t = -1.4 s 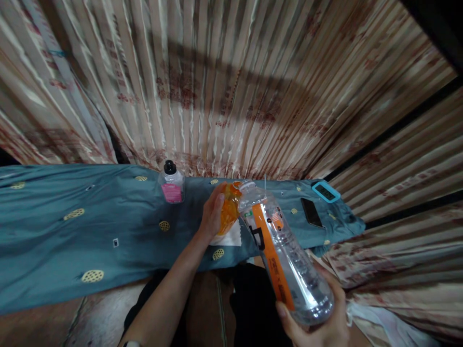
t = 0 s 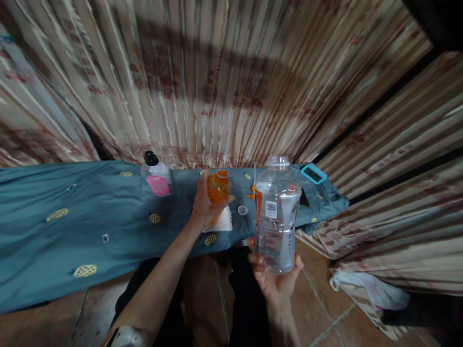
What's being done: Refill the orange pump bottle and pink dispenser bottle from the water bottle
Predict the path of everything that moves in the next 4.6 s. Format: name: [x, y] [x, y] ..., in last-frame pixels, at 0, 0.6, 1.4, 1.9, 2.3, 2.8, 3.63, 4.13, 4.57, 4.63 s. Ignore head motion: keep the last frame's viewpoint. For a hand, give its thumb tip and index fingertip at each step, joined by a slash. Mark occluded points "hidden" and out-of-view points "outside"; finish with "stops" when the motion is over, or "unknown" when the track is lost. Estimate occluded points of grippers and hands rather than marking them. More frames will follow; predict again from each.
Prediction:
large clear water bottle: [276, 216] [254, 228] [159, 245] [145, 214] [142, 214] [141, 217] stops
orange pump head with tube: [253, 191] [253, 191] [253, 191] [253, 191] [253, 191] [253, 191] [255, 188] [255, 187] [280, 214] [289, 222]
left hand: [231, 199]/[213, 171] [236, 270]/[208, 206] [183, 256]/[166, 245] [163, 226]/[139, 216] [162, 224]/[137, 216] [155, 250]/[117, 234] [226, 210]/[196, 181] [226, 208]/[205, 183] unknown
right hand: [297, 252]/[263, 234] [282, 264]/[249, 247] [218, 274]/[199, 263] [227, 284]/[219, 270] [230, 275]/[225, 262] [249, 238]/[248, 231] [249, 190]/[255, 188] [251, 185]/[253, 186] [277, 217]/[276, 209] [287, 226]/[285, 216]

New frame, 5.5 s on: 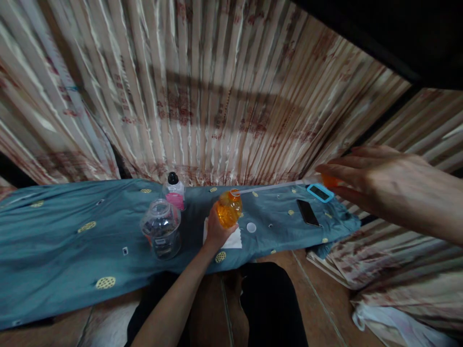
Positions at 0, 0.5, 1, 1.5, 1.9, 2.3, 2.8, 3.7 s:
orange pump head with tube: [328, 180] [235, 188] [232, 190] [235, 189] [239, 187] [238, 187] [244, 173] [242, 176]
right hand: [332, 185]/[337, 195] [236, 185]/[236, 187] [229, 192]/[233, 194] [239, 192]/[226, 172] [257, 205]/[260, 186] [231, 200]/[231, 190] [237, 186]/[238, 181] [234, 191]/[237, 185]

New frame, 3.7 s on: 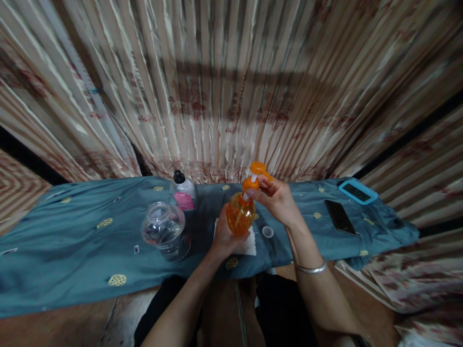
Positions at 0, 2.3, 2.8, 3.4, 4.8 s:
orange pump head with tube: [254, 176] [250, 188] stops
right hand: [244, 195]/[248, 187] [243, 204]/[243, 191] [238, 203]/[240, 190] [237, 203]/[237, 190] [238, 205]/[242, 188]

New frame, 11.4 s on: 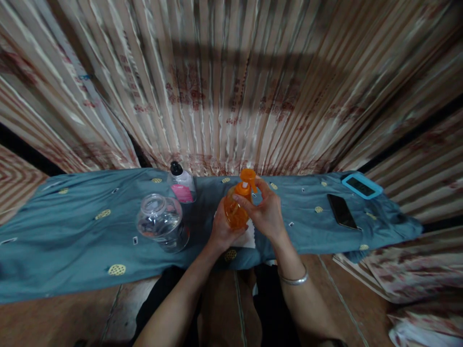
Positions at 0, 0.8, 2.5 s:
orange pump head with tube: [246, 181] [248, 181] [233, 175]
right hand: [234, 196]/[244, 182] [238, 194]/[241, 184] [246, 223]/[249, 223]

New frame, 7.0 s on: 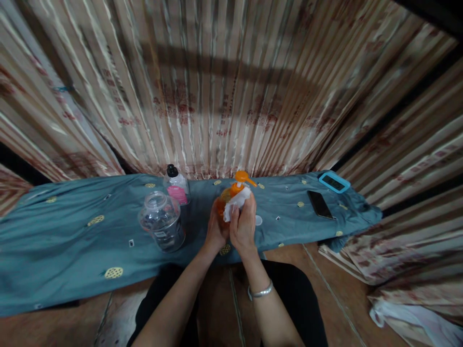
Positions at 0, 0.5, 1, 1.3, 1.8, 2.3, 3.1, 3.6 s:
orange bottle: [227, 207] [230, 209] [235, 207] [238, 212] [240, 207] [231, 207] [236, 210] [235, 212]
orange pump head with tube: [241, 181] [245, 181] [245, 179] [253, 181] [246, 179] [231, 176] [245, 183] [246, 184]
white tissue: [237, 201] [245, 197] [244, 212] [258, 198] [250, 213] [249, 212] [254, 172] [252, 194]
left hand: [235, 216]/[224, 198] [235, 221]/[226, 205] [234, 223]/[226, 206] [237, 234]/[233, 212] [229, 226]/[229, 210] [239, 218]/[226, 203] [242, 225]/[231, 205] [244, 226]/[233, 206]
right hand: [237, 205]/[241, 191] [243, 202]/[244, 191] [234, 216]/[244, 204] [247, 205]/[255, 192] [237, 218]/[246, 207] [247, 220]/[241, 212] [276, 168]/[258, 168] [256, 195]/[243, 193]

